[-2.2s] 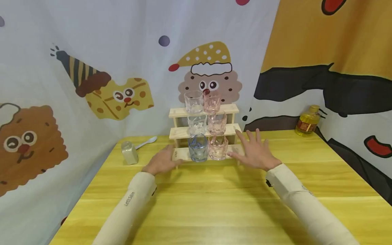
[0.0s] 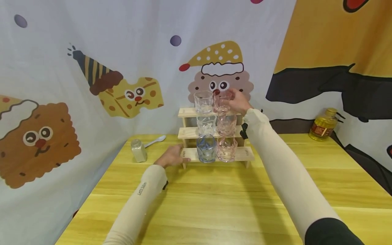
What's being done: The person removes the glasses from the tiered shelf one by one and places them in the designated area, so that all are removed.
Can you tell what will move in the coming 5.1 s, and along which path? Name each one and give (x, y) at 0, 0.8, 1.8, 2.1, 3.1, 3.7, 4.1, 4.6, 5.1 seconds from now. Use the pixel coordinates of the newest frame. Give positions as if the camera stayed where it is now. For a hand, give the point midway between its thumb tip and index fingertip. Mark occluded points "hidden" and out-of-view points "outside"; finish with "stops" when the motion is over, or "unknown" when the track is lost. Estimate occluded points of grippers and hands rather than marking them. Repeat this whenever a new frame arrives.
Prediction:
pink glass: (222, 101) (223, 102) (235, 94) (247, 93) (263, 124) (260, 137) stops
right hand: (226, 95) (224, 95) (236, 85) (249, 84) (268, 117) (265, 131) (262, 133) stops

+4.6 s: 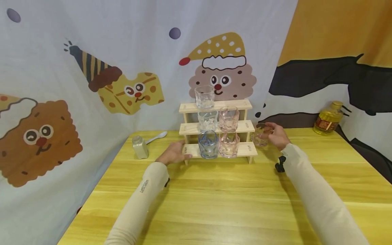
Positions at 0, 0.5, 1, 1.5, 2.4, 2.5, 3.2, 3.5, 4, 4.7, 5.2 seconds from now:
clear glass: (205, 97) (205, 97) (205, 97) (205, 97) (205, 97) (205, 97) (205, 97) (205, 97) (205, 97) (210, 86) (225, 85)
right hand: (265, 129) (265, 129) (262, 114) (252, 104) (225, 95) (222, 94) (210, 88) (207, 89) (205, 89) (211, 76) (226, 74)

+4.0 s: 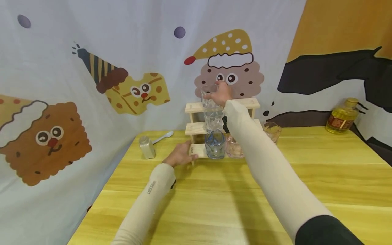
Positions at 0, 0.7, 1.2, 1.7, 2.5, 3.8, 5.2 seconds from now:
clear glass: (211, 97) (216, 85) (231, 83) (257, 93) (277, 115) (291, 139) (288, 133)
right hand: (211, 88) (216, 75) (232, 73) (256, 83) (282, 104) (295, 131) (295, 125)

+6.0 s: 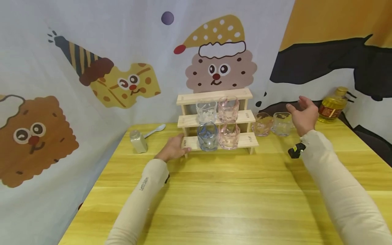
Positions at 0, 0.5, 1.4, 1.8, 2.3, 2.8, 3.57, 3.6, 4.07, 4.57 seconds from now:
pink glass: (228, 109) (228, 109) (227, 110) (227, 110) (236, 103) (257, 103) (291, 105) (293, 105) (307, 112) (311, 116)
right hand: (297, 98) (275, 90) (230, 101) (231, 102) (240, 96) (263, 94) (298, 97) (300, 98) (314, 103) (318, 109)

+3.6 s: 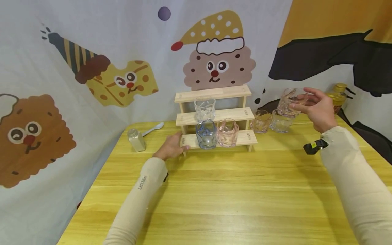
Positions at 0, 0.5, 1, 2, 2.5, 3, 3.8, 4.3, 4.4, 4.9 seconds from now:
pink glass: (292, 102) (306, 109) (309, 113) (305, 119) (303, 122) (303, 122) stops
right hand: (299, 95) (313, 101) (317, 106) unknown

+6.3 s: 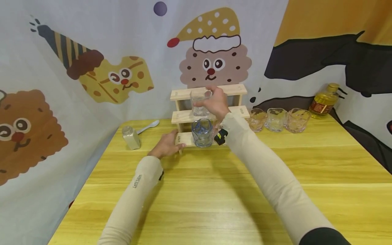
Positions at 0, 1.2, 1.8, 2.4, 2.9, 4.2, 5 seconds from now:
clear glass: (201, 103) (254, 107) (266, 121) (266, 131) (264, 133) (262, 133) (258, 140)
right hand: (201, 94) (255, 98) (268, 114) (268, 123) (266, 128) (264, 127) (241, 123)

